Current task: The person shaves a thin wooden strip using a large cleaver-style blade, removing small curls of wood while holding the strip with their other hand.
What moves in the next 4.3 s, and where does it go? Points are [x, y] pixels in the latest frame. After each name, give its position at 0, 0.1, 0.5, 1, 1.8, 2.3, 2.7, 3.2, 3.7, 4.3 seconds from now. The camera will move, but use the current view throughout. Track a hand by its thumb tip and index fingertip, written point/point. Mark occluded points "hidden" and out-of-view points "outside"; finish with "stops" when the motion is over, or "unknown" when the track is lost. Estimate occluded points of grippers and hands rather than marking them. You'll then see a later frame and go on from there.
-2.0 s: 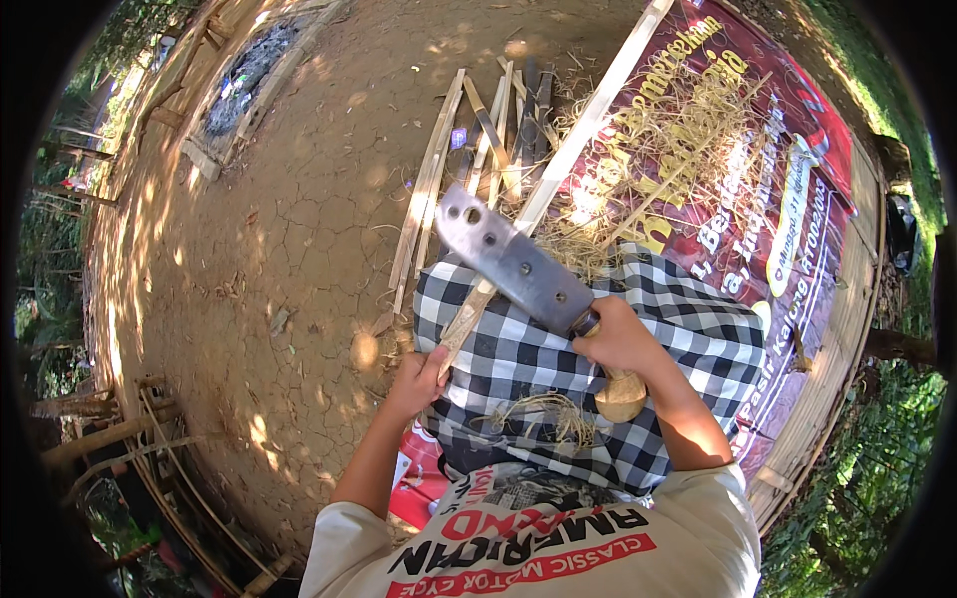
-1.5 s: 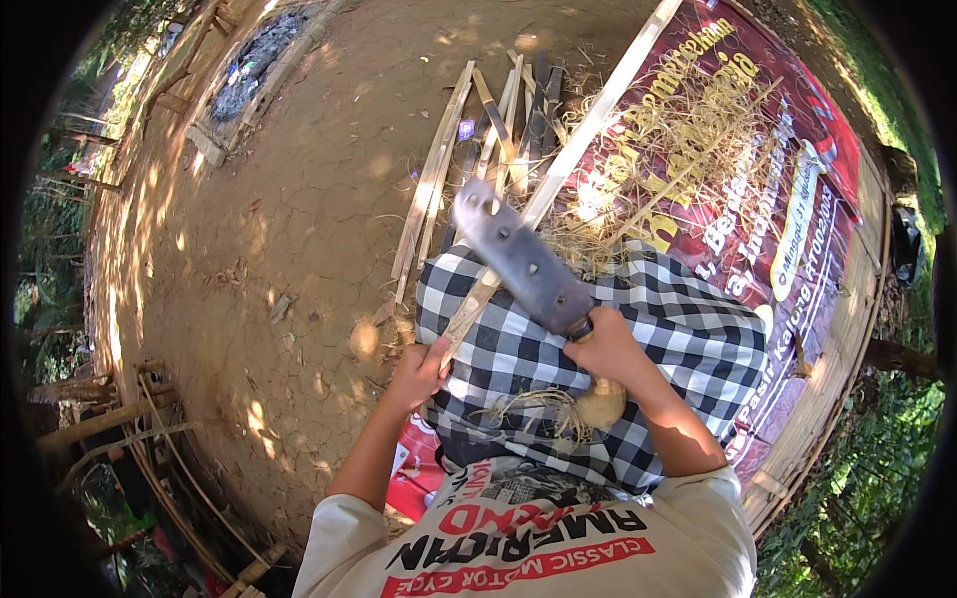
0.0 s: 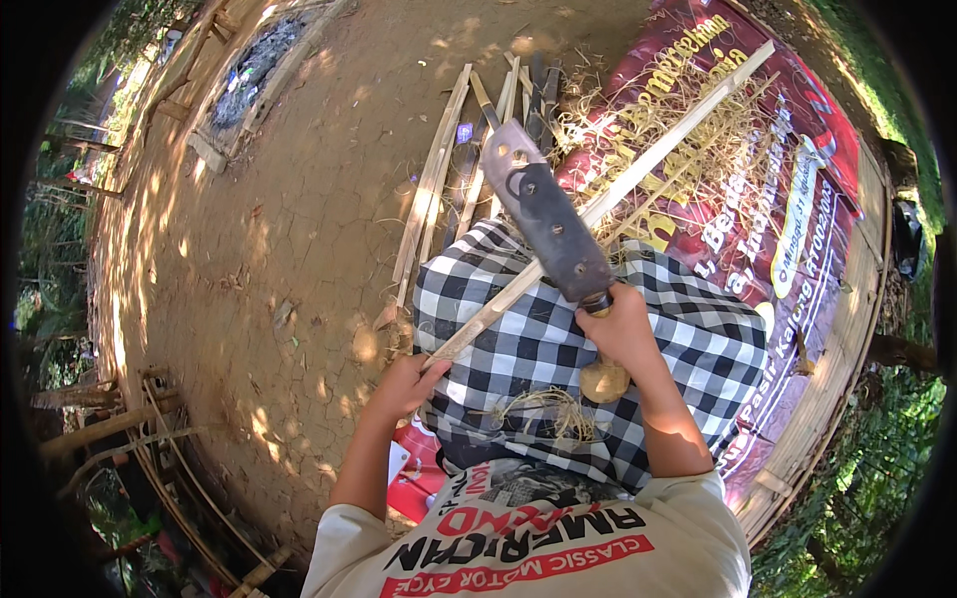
right hand: [579, 314]/[590, 303] [582, 311]/[593, 301] [580, 325]/[591, 313] [580, 324]/[591, 312] [569, 332]/[577, 319] [573, 325]/[582, 313] [570, 336]/[575, 326] [551, 364]/[550, 356] [555, 363]/[559, 353] [553, 370]/[555, 361]

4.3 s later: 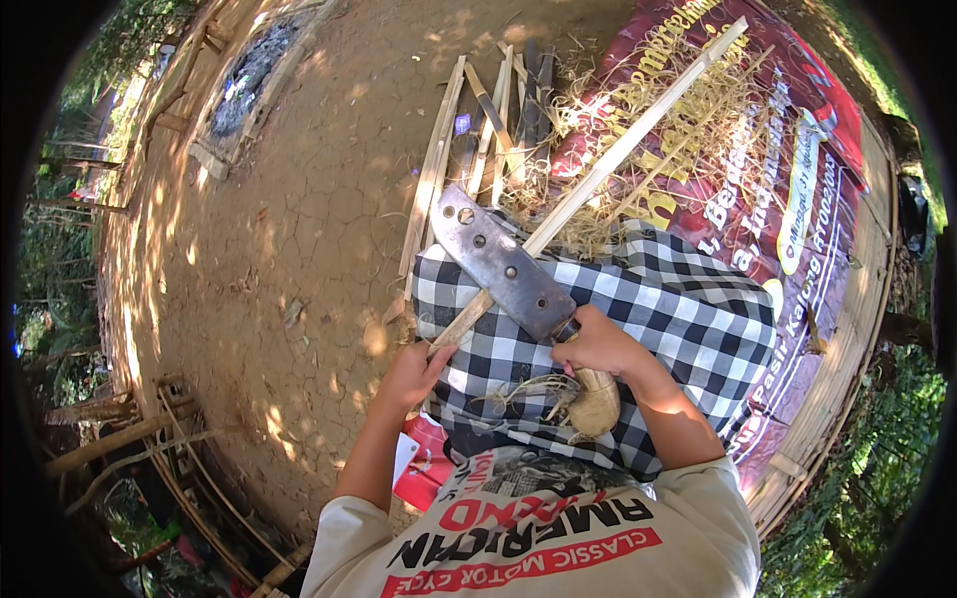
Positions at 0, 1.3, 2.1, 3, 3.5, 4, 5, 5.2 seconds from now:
left hand: [452, 349]/[437, 358] [455, 349]/[438, 360] [458, 353]/[453, 355] [543, 293]/[540, 312] [499, 309]/[493, 300] [469, 342]/[460, 352] [441, 395]/[441, 398] [442, 396]/[442, 397]
right hand: [555, 353]/[557, 345] [564, 346]/[568, 337] [604, 330]/[610, 323] [662, 356]/[665, 350] [671, 345]/[676, 340] [695, 324]/[698, 325] [594, 279]/[592, 253] [588, 268]/[586, 249]

